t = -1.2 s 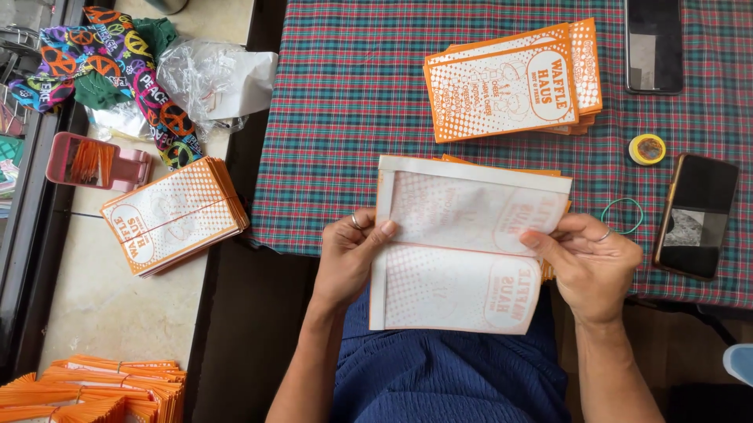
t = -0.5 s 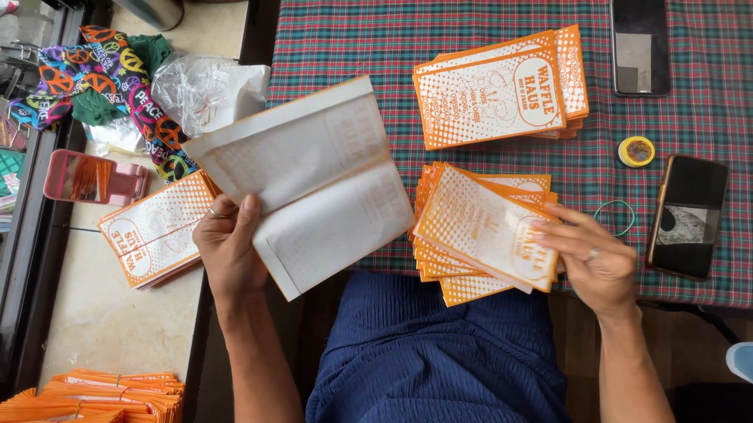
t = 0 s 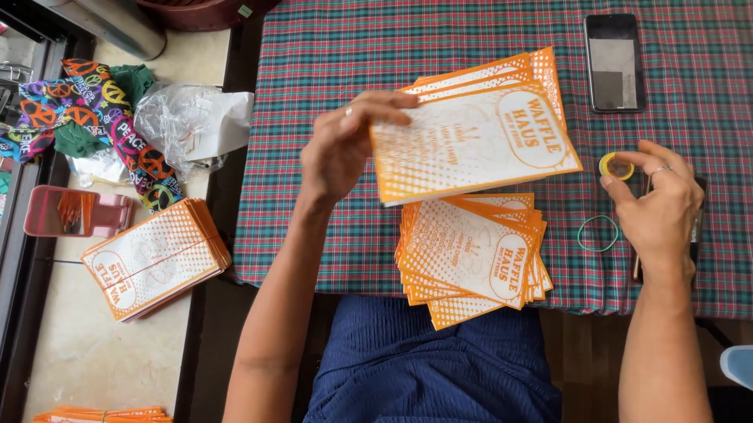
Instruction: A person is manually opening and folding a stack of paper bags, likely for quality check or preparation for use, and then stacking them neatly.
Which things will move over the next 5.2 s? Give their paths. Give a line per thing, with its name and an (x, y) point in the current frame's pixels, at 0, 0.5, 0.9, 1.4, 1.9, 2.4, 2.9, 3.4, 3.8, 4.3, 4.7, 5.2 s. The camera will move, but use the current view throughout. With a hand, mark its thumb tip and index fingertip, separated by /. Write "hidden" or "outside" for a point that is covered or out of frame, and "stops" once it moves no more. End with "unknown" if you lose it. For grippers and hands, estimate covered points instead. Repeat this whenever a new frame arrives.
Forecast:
single orange and white paper bag: (473, 141) (473, 113) (465, 111) (465, 111) (465, 111) hidden hidden hidden hidden hidden hidden hidden
stack of small orange paper bags: (473, 253) (473, 253) (473, 253) (473, 253) (473, 253) (473, 253) (477, 261) (473, 286) (559, 302) (488, 218) (489, 217) (478, 241)
rubber-banded bundle of paper bags: (155, 257) (155, 257) (155, 257) (147, 257) (230, 223) (496, 87) (485, 87) stops
left hand: (357, 116)/(402, 124) (433, 103)/(440, 83) (170, 268)/(127, 260) (174, 270)/(157, 247) (232, 266)/(224, 226) (489, 117)/(514, 79) (507, 249)/(473, 191) (503, 262)/(453, 238) (503, 312)/(478, 242) (463, 232)/(428, 179) (464, 249)/(430, 184) (445, 249)/(408, 191)
right hand: (607, 179)/(621, 160) (518, 157)/(532, 128) (503, 158)/(514, 139) (475, 179)/(478, 168) (411, 266)/(364, 189) (566, 72)/(563, 32) (513, 327)/(491, 331) (476, 304)/(471, 278) (519, 319)/(596, 279) (455, 241)/(510, 189) (469, 255)/(525, 174) (449, 271)/(498, 191)

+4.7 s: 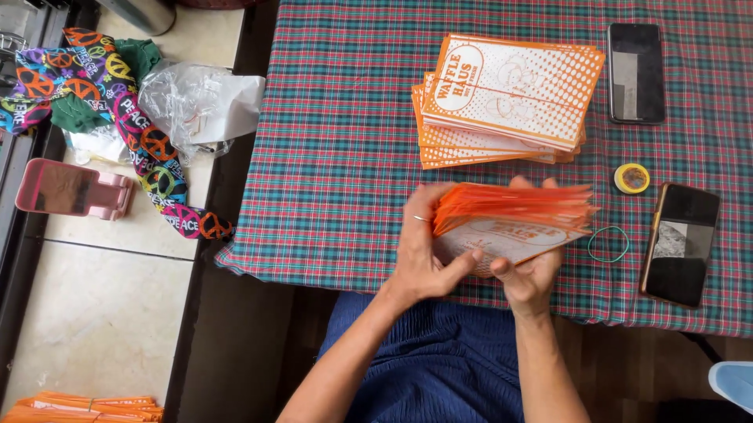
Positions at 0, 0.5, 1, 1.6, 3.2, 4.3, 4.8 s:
stack of small orange paper bags: (508, 223) (492, 248) (423, 200) (235, 241) stops
loose stack of large orange paper bags: (476, 143) (476, 143) (476, 143) (476, 143) (409, 118) (157, 224) (157, 224)
rubber-banded bundle of paper bags: (513, 90) (513, 90) (513, 90) (513, 90) (457, 56) (163, 165) (163, 165)
left hand: (485, 254)/(453, 185) (464, 253)/(430, 192) (397, 233)/(387, 194) (279, 167)/(249, 119) (436, 45)/(400, 54) (201, 146)/(186, 145) (143, 312)/(140, 315)
right hand: (489, 261)/(550, 182) (467, 276)/(520, 197) (433, 217)/(449, 207) (652, 56)/(590, 95) unknown

